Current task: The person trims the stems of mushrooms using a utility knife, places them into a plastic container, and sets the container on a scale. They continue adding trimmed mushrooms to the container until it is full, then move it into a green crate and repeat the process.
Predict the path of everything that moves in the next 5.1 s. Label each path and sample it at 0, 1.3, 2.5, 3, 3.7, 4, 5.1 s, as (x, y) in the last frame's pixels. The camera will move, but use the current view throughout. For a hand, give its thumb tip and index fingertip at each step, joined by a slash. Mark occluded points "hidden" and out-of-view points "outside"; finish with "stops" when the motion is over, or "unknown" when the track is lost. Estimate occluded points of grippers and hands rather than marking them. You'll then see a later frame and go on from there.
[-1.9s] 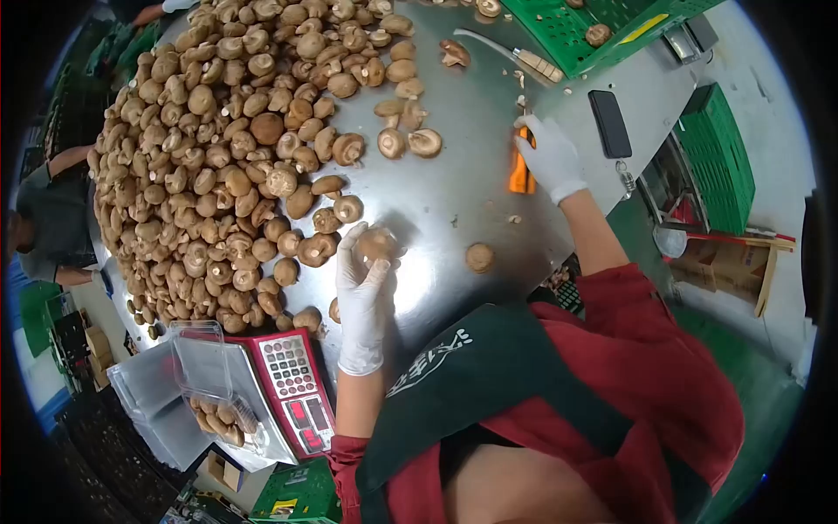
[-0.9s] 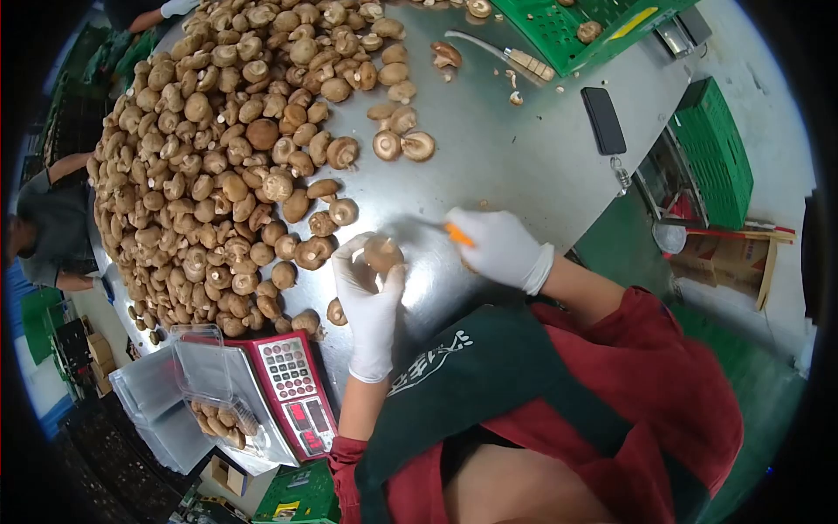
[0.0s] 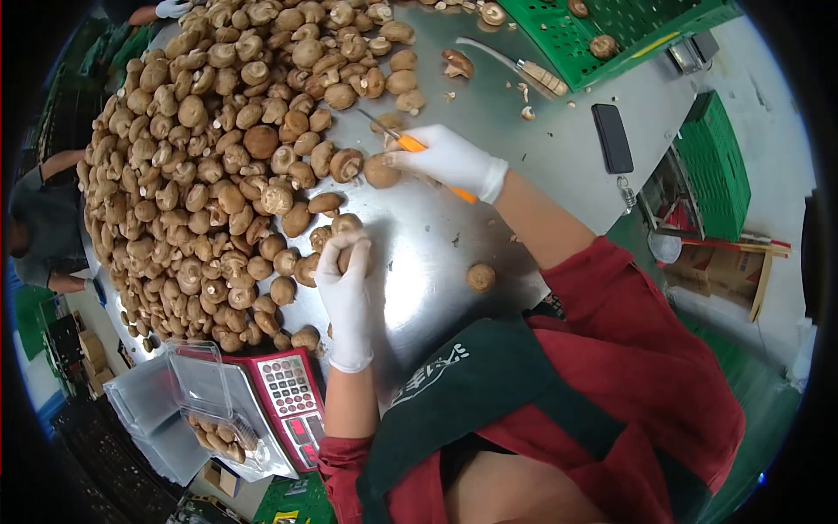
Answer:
orange utility knife: (414, 145) (449, 182) (214, 408) (215, 431) (390, 269) (335, 341) (263, 402)
brown shiitake mushroom: (351, 258) (385, 260) (211, 498) hidden hidden hidden hidden
brown shiitake mushroom: (381, 170) (400, 172) (222, 433) (230, 458) (230, 458) (228, 450) hidden
brown shiitake mushroom: (346, 227) (373, 226) (220, 481) hidden hidden hidden hidden
left hand: (367, 248)/(355, 226) (389, 234)/(364, 197) (207, 487)/(194, 492) (197, 486)/(190, 455) (200, 481)/(194, 462) (210, 453)/(200, 444) (178, 445)/(158, 424)
right hand: (387, 161)/(389, 162) (409, 147)/(411, 169) (221, 439)/(220, 418) (223, 446)/(213, 435) (360, 275)/(363, 275) (332, 360)/(331, 348) (221, 402)/(238, 405)

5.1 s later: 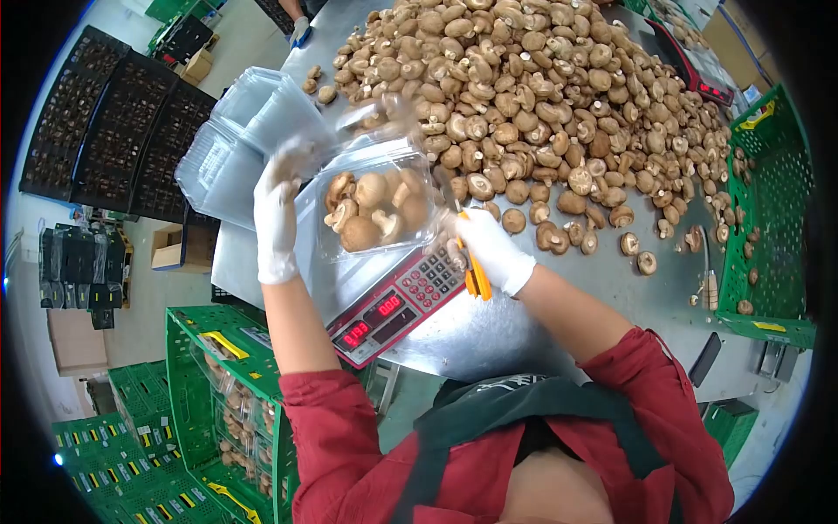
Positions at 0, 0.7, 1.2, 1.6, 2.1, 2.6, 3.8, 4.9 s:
orange utility knife: (473, 262) (477, 228) (464, 288) (374, 353) (567, 295) (668, 306) (658, 268) (595, 251)
clear plastic clamshell container: (376, 199) (376, 206) (348, 267) (172, 392) (217, 394) hidden hidden hidden
clear plastic clamshell container: hidden hidden hidden hidden hidden hidden (262, 116) (597, 172)
clear plastic clamshell container: hidden hidden hidden hidden hidden hidden (249, 123) (527, 185)
brown shiitake mushroom: hidden hidden hidden hidden hidden hidden (636, 262) (617, 287)
left hand: (294, 182)/(303, 146) (337, 266)/(316, 229) (315, 368)/(271, 328) (190, 435)/(181, 423) (229, 404)/(232, 397) (208, 187)/(195, 169) (251, 194)/(240, 199) (540, 261)/(530, 257)
right hand: (436, 218)/(434, 236) (441, 214)/(444, 216) (429, 283)/(434, 274) (331, 350)/(326, 339) (546, 268)/(526, 263) (667, 281)/(653, 274) (651, 267)/(655, 262) (573, 251)/(578, 234)

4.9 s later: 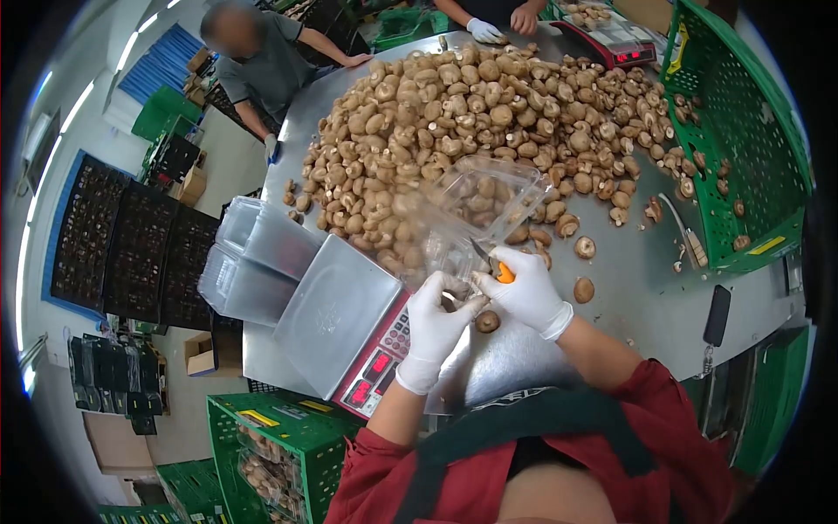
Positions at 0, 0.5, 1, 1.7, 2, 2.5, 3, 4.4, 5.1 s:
orange utility knife: (500, 270) (635, 253) (662, 243) (652, 231) (665, 262) (635, 262) (596, 282) (610, 300) (608, 318)
clear plastic clamshell container: (482, 207) (587, 189) (630, 185) (624, 172) (645, 184) (637, 192) stops
clear plastic clamshell container: (452, 236) (238, 156) (232, 254) (338, 305) stops
brown shiitake mushroom: (569, 224) (569, 224) (569, 224) (569, 224) (569, 224) (577, 222) (557, 269) (554, 311) (559, 296)
left hand: (469, 293)/(456, 293) (238, 217)/(236, 215) (210, 273)/(205, 262) (355, 342)/(333, 324) (489, 298)/(491, 272) (577, 239)/(584, 203) (570, 294)/(569, 255) (557, 315)/(560, 299) (583, 300)/(580, 271)
right hand: (476, 277)/(482, 262) (638, 210)/(637, 217) (674, 208)/(672, 212) (664, 193)/(659, 191) (672, 222)/(666, 220) (622, 257)/(621, 250) (582, 285)/(584, 258) (600, 298)/(603, 282) (595, 286)/(584, 288)

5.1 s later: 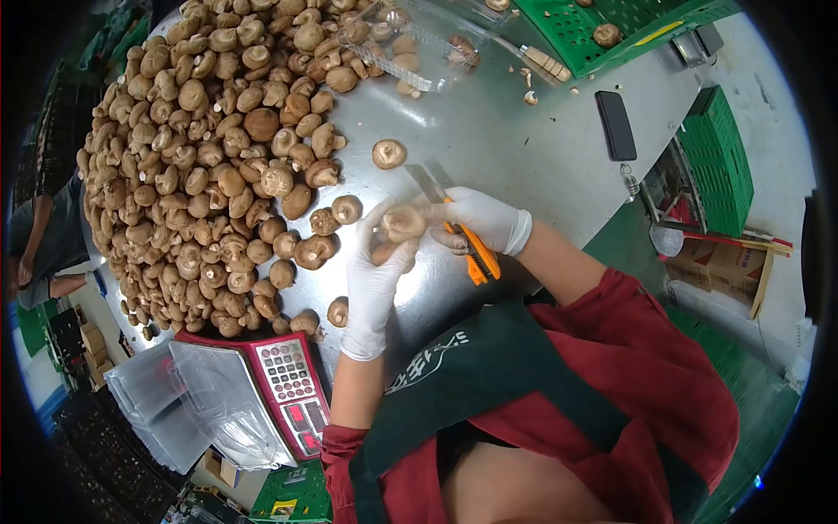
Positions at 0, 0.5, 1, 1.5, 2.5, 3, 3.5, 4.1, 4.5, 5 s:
orange utility knife: (465, 238) (441, 243) (432, 253) (453, 214) (452, 221) (541, 159) (552, 211) (552, 236) (561, 247) (510, 177)
brown shiitake mushroom: (515, 192) (515, 192) (515, 192) (515, 192) (515, 192) (515, 192) (521, 178) (536, 174) (549, 185) (408, 230)
brown shiitake mushroom: (384, 254) (381, 279) (369, 302) (260, 412) (257, 446) hidden hidden hidden hidden hidden
brown shiitake mushroom: (402, 223) (396, 244) (381, 269) (258, 376) (250, 416) (230, 434) (235, 449) stops
left hand: (414, 243)/(390, 204) (406, 266)/(400, 237) (397, 291)/(365, 255) (272, 386)/(229, 382) (260, 438)/(237, 415) (221, 441)/(202, 445) (370, 200)/(363, 164) (485, 226)/(480, 196) (514, 233)/(502, 193) (386, 233)/(409, 205)
right hand: (420, 213)/(410, 219) (431, 240)/(397, 209) (426, 256)/(393, 225) (445, 221)/(417, 195) (440, 228)/(415, 207) (532, 162)/(524, 142) (525, 172)/(512, 187) (552, 155)/(512, 194) (566, 166)/(535, 199) (500, 182)/(488, 166)

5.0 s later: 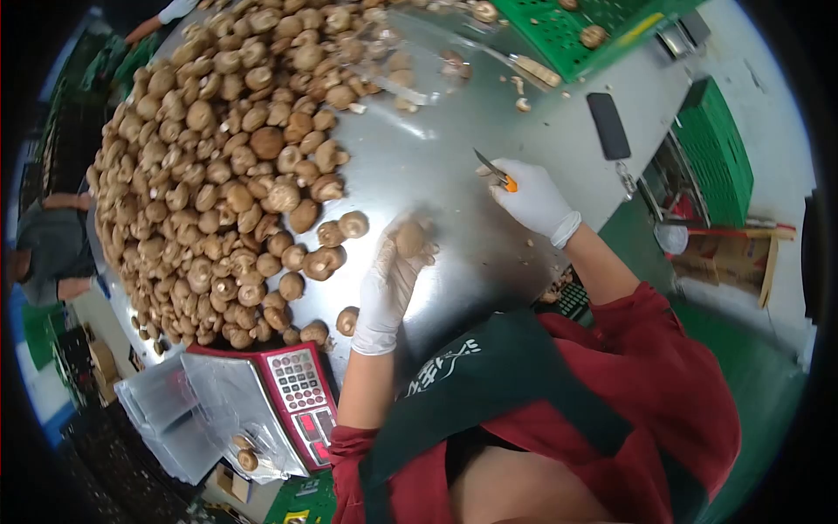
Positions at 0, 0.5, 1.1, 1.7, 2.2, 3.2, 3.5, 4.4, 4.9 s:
orange utility knife: (505, 182) (327, 138) (474, 182) (413, 216) (422, 237) (446, 249) (467, 242) (480, 282) (386, 199)
brown shiitake mushroom: (410, 237) (309, 270) hidden hidden hidden hidden hidden hidden hidden
brown shiitake mushroom: (327, 187) (327, 187) (326, 173) (351, 249) (378, 260) (386, 250) (357, 268) (206, 447) hidden
left hand: (389, 240)/(410, 214) (324, 252)/(329, 253) (324, 184)/(317, 158) (371, 271)/(341, 228) (396, 274)/(360, 241) (380, 265)/(366, 245) (326, 280)/(365, 253) (204, 451)/(201, 437) (227, 397)/(200, 391)
right hand: (496, 188)/(484, 173) (316, 144)/(290, 144) (468, 179)/(436, 169) (388, 237)/(369, 203) (396, 261)/(383, 227) (397, 238)/(394, 241) (427, 207)/(416, 222) (452, 276)/(446, 283) (388, 208)/(373, 191)

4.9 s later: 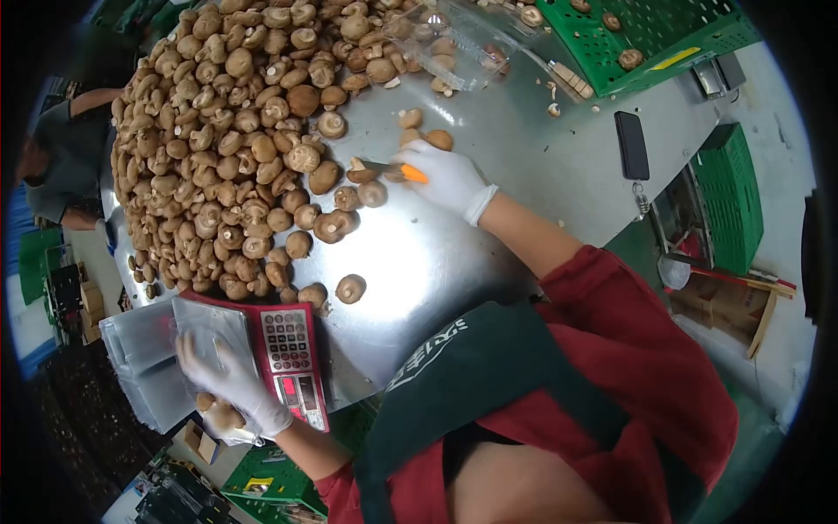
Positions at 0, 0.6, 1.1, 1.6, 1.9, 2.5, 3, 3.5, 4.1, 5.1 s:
orange utility knife: (410, 173) (448, 205) (439, 220) (454, 195) (370, 171) (411, 238) (376, 155) (354, 158) (325, 171) (349, 296)
brown shiitake mushroom: (397, 170) (402, 204) (381, 229) (383, 235) (366, 232) (365, 246) (322, 258) (321, 248) (317, 263) (316, 325)
brown shiitake mushroom: (323, 177) (323, 177) (323, 177) (323, 177) (323, 177) (323, 177) (323, 177) (323, 177) (320, 180) (315, 296)
left hand: (214, 343)/(188, 333) (416, 223)/(380, 177) (349, 236)/(380, 206) (360, 242)/(383, 212) (377, 247)/(353, 210) (388, 250)/(347, 241) (321, 261)/(304, 234) (335, 235)/(316, 216) (332, 247)/(316, 226) (338, 317)/(283, 287)
right hand: (410, 182)/(398, 162) (416, 188)/(416, 206) (434, 221)/(423, 209) (457, 199)/(451, 187) (368, 181)/(368, 157) (410, 241)/(401, 219) (367, 168)/(365, 161) (341, 175)/(347, 166) (324, 194)/(326, 158) (293, 283)/(324, 302)

